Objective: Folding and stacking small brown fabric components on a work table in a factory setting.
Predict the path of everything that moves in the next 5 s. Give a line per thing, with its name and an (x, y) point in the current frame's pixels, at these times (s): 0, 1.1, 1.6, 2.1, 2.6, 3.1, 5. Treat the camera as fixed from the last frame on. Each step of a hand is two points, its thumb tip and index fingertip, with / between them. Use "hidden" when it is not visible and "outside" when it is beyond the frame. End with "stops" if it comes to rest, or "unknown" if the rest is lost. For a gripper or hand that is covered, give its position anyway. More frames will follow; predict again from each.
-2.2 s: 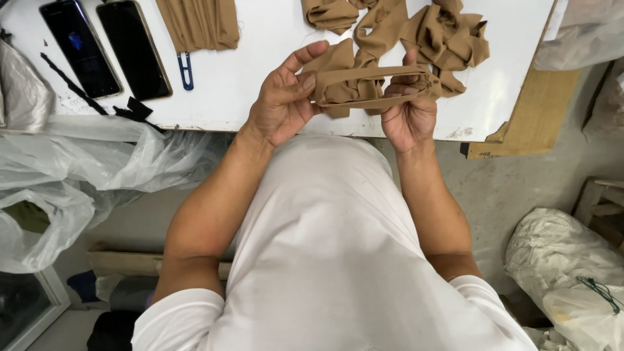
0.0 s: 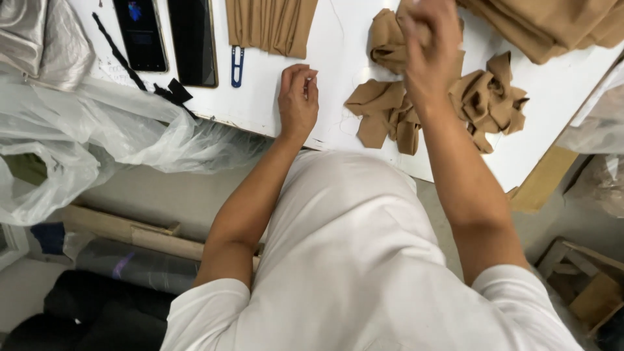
brown fabric band: hidden (421, 78) (409, 171) (406, 153) (381, 143) (397, 134) hidden
left hand: (311, 84)/(316, 77) (439, 86)/(433, 86) (440, 162)/(438, 170) (399, 129)/(399, 133) (389, 104)/(403, 108) (370, 106)/(389, 102) unknown
right hand: (428, 39)/(425, 39) (424, 200)/(427, 194) (459, 176)/(415, 139) (440, 172)/(432, 157) (393, 152)/(385, 152) (416, 169)/(421, 158) unknown

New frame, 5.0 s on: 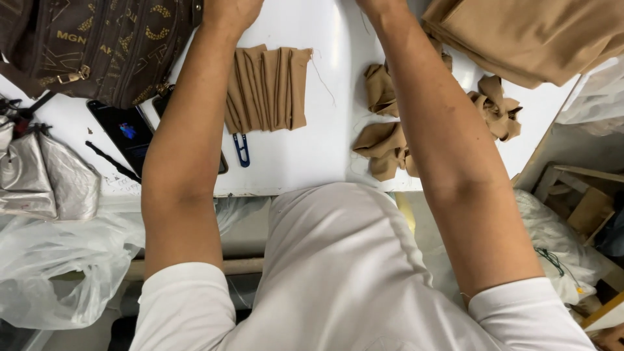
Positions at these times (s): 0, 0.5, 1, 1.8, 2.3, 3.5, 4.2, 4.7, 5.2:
brown fabric band: hidden hidden (395, 90) (450, 223) (423, 205) (384, 205) (333, 149) (309, 98) (313, 104)

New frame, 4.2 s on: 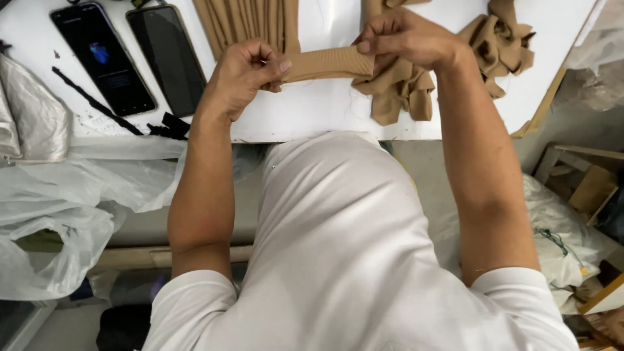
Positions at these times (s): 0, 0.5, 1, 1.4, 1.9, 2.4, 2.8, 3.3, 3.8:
brown fabric band: (327, 64) (299, 18) (304, 25) (326, 89) (381, 118) (422, 111) (402, 122) (452, 122) (433, 123)
left hand: (288, 62)/(276, 69) (298, 51)/(286, 43) (309, 51)/(305, 55) (314, 52)/(317, 72) (345, 98)/(341, 112) (374, 105)/(370, 120) (398, 105)/(398, 118) (402, 112)/(400, 118) (404, 113)/(398, 100)

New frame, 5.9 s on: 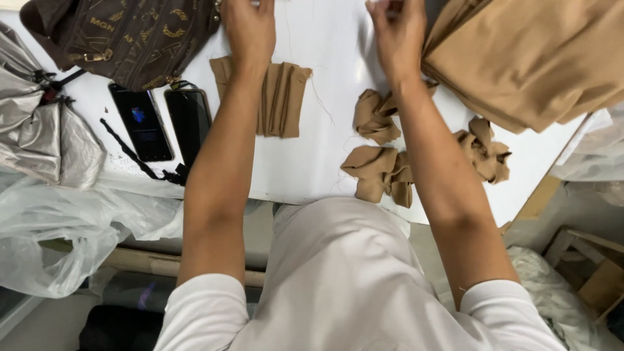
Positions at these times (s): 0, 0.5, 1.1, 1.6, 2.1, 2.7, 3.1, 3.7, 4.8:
brown fabric band: (406, 101) (406, 101) (406, 193) (423, 206) (432, 243) (429, 275) (470, 273) (460, 245) (421, 212)
right hand: (377, 3)/outside (410, 189)/(410, 188) (457, 209)/(428, 198) (452, 209)/(438, 199) (435, 257)/(438, 238) (483, 290)/(463, 295) (532, 306)/(513, 312) (504, 255)/(493, 270) (464, 222)/(458, 227)

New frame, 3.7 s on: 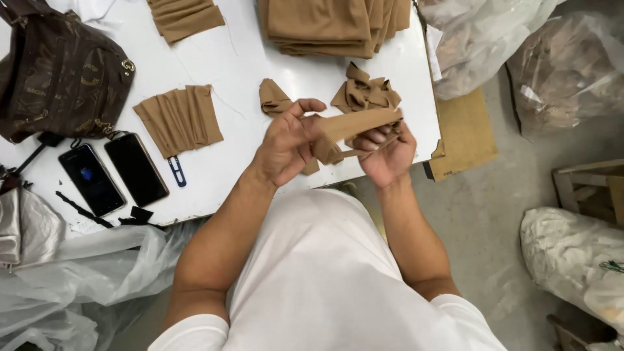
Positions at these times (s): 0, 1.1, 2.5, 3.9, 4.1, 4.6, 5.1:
brown fabric band: (356, 127) (280, 101) (171, 21) hidden hidden hidden hidden
brown fabric band: (273, 98) (273, 98) (273, 98) (306, 135) (307, 135) (303, 142) (293, 141)
left hand: (315, 123)/(318, 106) (258, 113)/(275, 93) (170, 39)/(155, 34) (293, 103)/(292, 106) (290, 110)/(290, 109) (280, 130)/(290, 105) (282, 132)/(283, 120)
right hand: (395, 119)/(394, 133) (342, 103)/(338, 108) (222, 25)/(239, 28) (327, 137)/(319, 126) (330, 133)/(328, 126) (306, 149)/(310, 133) (301, 148)/(305, 141)

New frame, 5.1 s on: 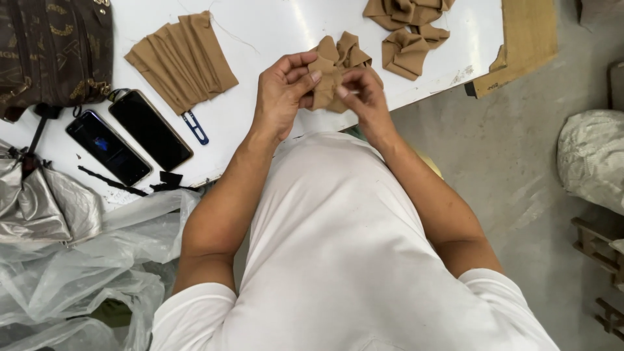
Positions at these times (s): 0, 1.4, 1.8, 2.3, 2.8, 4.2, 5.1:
brown fabric band: (327, 80) (305, 84) (292, 82) (323, 76) (312, 76) outside hidden
left hand: (319, 72)/(316, 56) (270, 62)/(280, 39) (273, 59)/(284, 34) (282, 72)/(292, 50) (259, 72)/(262, 59) outside (303, 75)/(300, 69)
right hand: (341, 89)/(344, 80) (331, 101)/(324, 70) (295, 100)/(299, 86) (358, 64)/(358, 63) (360, 66)/(346, 36) outside (407, 70)/(416, 61)

